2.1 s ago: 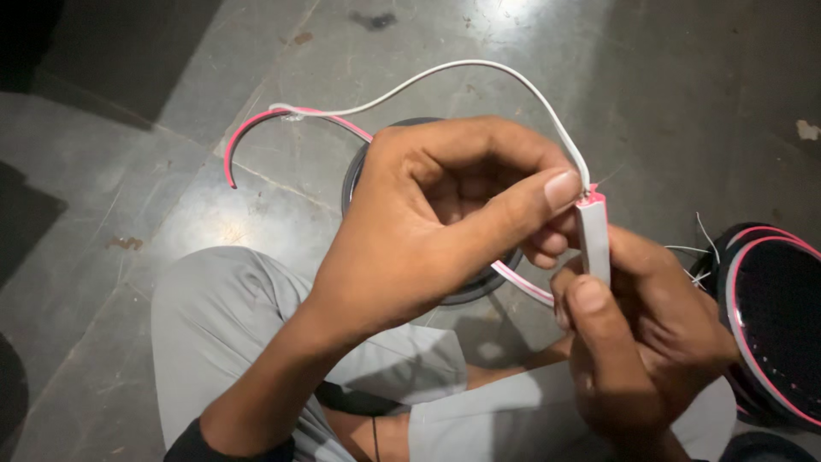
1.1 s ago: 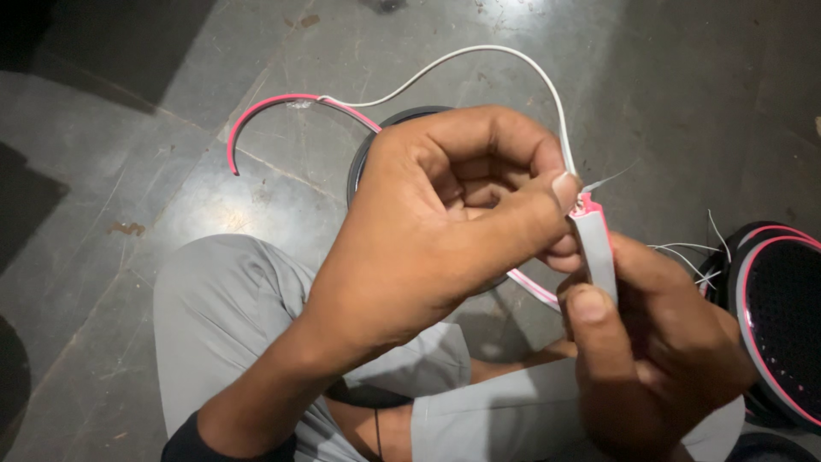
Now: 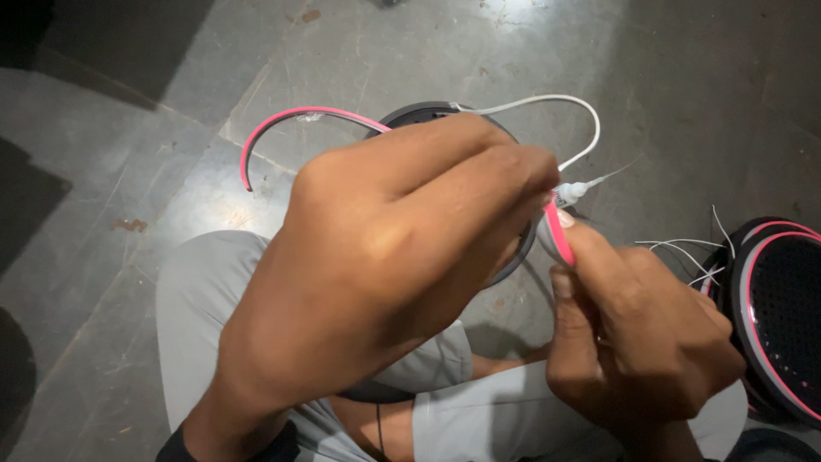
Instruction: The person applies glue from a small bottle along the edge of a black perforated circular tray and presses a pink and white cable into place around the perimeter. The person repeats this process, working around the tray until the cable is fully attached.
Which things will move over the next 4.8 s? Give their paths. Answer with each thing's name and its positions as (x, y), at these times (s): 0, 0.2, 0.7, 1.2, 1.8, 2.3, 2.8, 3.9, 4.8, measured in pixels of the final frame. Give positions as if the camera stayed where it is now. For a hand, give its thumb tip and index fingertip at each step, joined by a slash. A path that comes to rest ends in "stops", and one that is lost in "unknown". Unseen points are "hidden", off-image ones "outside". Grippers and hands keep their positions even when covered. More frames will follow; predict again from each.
pink and white cable with white lead wire: (557, 232) (553, 233) (581, 236) (573, 232) (567, 228) (569, 230) (514, 286) stops
left hand: (526, 213)/(528, 181) (538, 198)/(534, 169) (556, 199)/(562, 179) (544, 233)/(543, 216) (540, 185)/(536, 192) (534, 191)/(529, 197) (561, 217)/(578, 204) (558, 215)/(568, 214) (554, 207)/(570, 204)
right hand: (568, 257)/(571, 222) (561, 251)/(567, 222) (573, 253)/(576, 218) (568, 252)/(570, 211) (569, 255)/(567, 214) (571, 255)/(569, 215) (605, 283)/(585, 233) (599, 290)/(581, 243) (591, 278)/(583, 237)

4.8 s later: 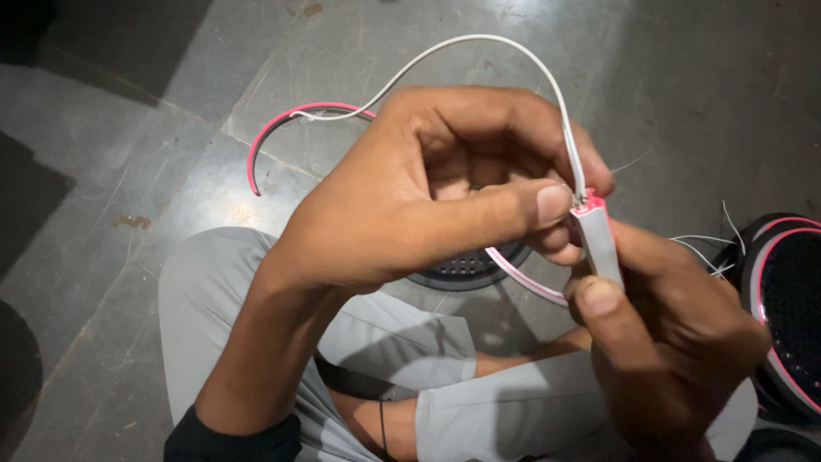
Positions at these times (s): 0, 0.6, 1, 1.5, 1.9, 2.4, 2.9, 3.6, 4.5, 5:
pink and white cable with white lead wire: (523, 281) (535, 270) (525, 280) (514, 292) (519, 278) (516, 278) (541, 299) (553, 299) (597, 246) (684, 316)
left hand: (561, 199)/(578, 196) (555, 208)/(573, 199) (560, 209)/(574, 202) (561, 210)/(565, 208) (554, 188)/(569, 187) (558, 164)/(561, 183) (596, 214)/(608, 227) (604, 223)/(631, 226) (577, 210)/(590, 221) (649, 281)/(667, 276)
right hand: (598, 273)/(591, 231) (597, 280)/(590, 231) (599, 279)/(591, 227) (606, 301)/(582, 246) (607, 275)/(587, 223) (598, 256)/(591, 206) (638, 219)/(649, 207) (647, 215)/(672, 199) (592, 260)/(652, 220) (620, 286)/(664, 229)

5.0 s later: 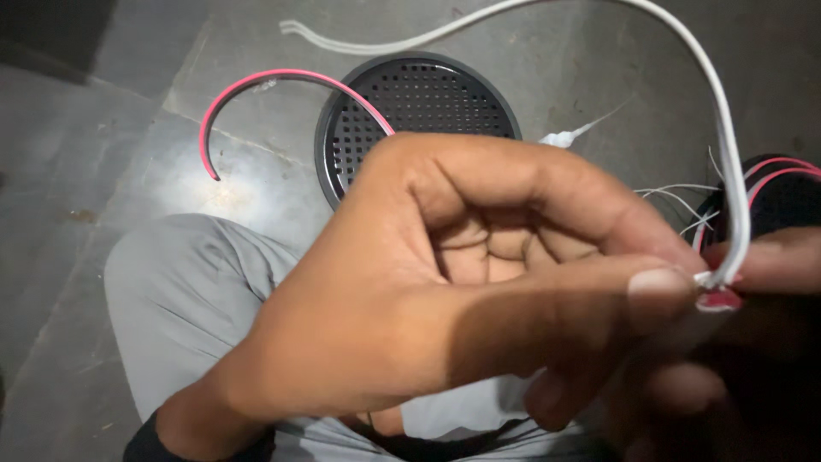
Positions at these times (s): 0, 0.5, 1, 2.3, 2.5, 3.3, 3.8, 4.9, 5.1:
pink and white cable with white lead wire: (699, 321) (616, 263) (641, 284) (501, 283) (481, 287) (458, 256) (367, 404) (438, 202) (440, 216)
left hand: (660, 288)/(678, 275) (583, 225)/(599, 233) (592, 250)/(603, 255) (527, 79)/(536, 83) (511, 84)/(516, 82) outside outside (402, 183)/(384, 161) (367, 155)/(357, 136)
right hand: (620, 283)/(669, 210) (610, 280)/(640, 212) (647, 308)/(674, 232) (530, 119)/(560, 93) (512, 102)/(531, 88) (443, 166)/(429, 176) (436, 443)/(410, 405) (471, 164)/(457, 164) (455, 165)/(452, 162)

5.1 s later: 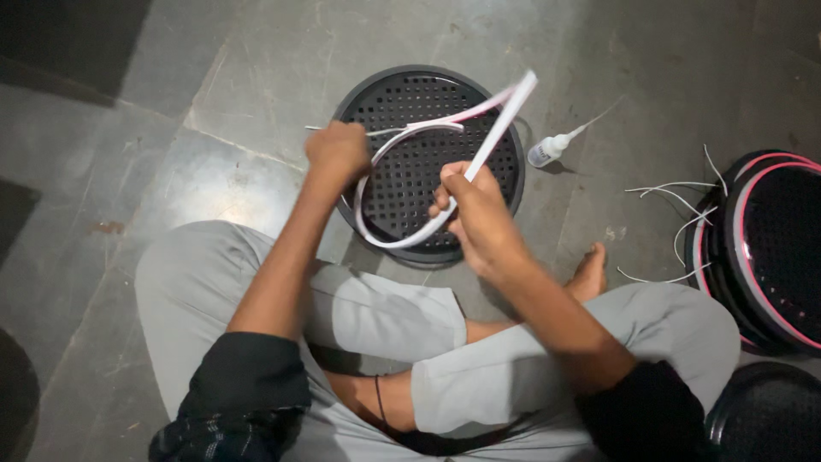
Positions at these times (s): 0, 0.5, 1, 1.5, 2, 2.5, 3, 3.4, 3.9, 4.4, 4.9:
pink and white cable with white lead wire: (436, 223) (511, 236) (496, 138) (524, 185) (419, 324) (417, 271) (404, 262) (441, 279) (415, 266) (411, 278) (406, 277)
left hand: (365, 168)/(356, 150) (376, 125)/(365, 110) (378, 118)/(377, 99) (337, 23)/(352, 19) (396, 46)/(407, 25) (305, 130)/(251, 115) (350, 111)/(350, 96) (341, 141)/(331, 126) (360, 99)/(357, 94) (364, 102)/(359, 97) (355, 111)/(383, 88)
right hand: (446, 173)/(444, 171) (504, 183)/(519, 159) (465, 191)/(494, 159) (400, 255)/(406, 244) (581, 91)/(574, 89) (493, 190)/(506, 153) (476, 180)/(512, 158) (479, 180)/(513, 152) (504, 184)/(514, 166) (518, 185)/(517, 186) (516, 181)/(518, 183)

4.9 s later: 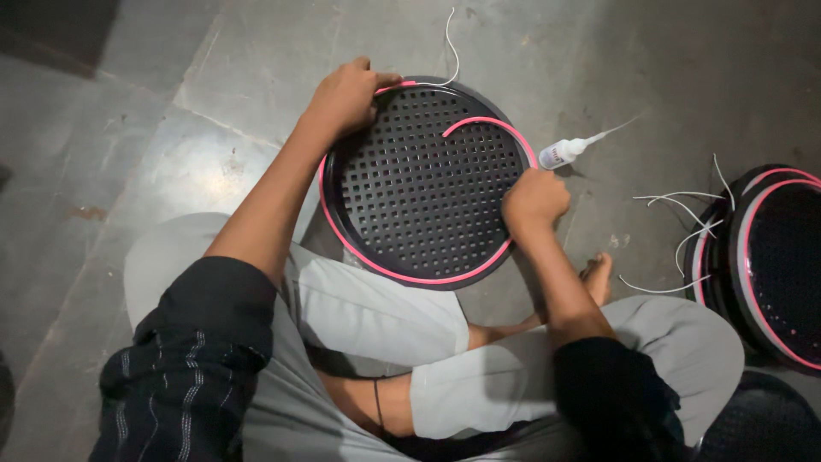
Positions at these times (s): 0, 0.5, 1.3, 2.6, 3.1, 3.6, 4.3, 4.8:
pink and white cable with white lead wire: (410, 278) (415, 286) (413, 281) (422, 283) (413, 281) (423, 289) stops
left hand: (367, 102)/(399, 78) (366, 105)/(402, 79) (373, 106)/(403, 81) (373, 107)/(406, 84) (375, 105)/(403, 83) (377, 106)/(406, 87) (388, 101)/(408, 85) (386, 97)/(402, 83)
right hand: (530, 185)/(532, 187) (408, 162)/(426, 91) (410, 206)/(429, 135) (409, 175)/(422, 112) (431, 280)/(446, 208) (478, 124)/(479, 106) (456, 95)/(458, 91) (503, 154)/(498, 137)

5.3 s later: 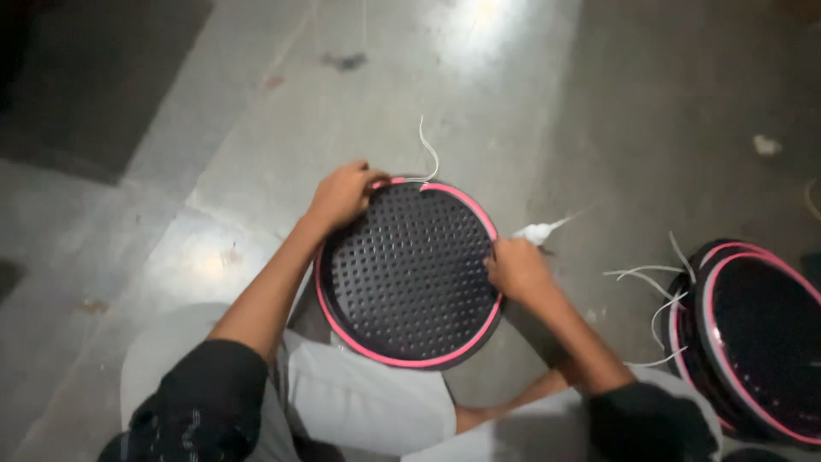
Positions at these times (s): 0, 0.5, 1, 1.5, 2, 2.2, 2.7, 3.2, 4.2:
pink and white cable with white lead wire: (404, 363) (392, 348) (388, 349) (394, 355) (408, 358) (410, 358) (419, 358) (419, 354) (430, 361)
small white glue bottle: (534, 235) (534, 235) (534, 235) (532, 230) (536, 228) (536, 223) (526, 201) (515, 216) (474, 185)
right hand: (487, 262)/(500, 257) (553, 261)/(573, 248) (527, 258)/(543, 221) (521, 253)/(531, 218) (526, 233)/(527, 221) (526, 229)/(528, 217) (513, 207)/(519, 191) (506, 225)/(517, 213) (467, 188)/(476, 178)

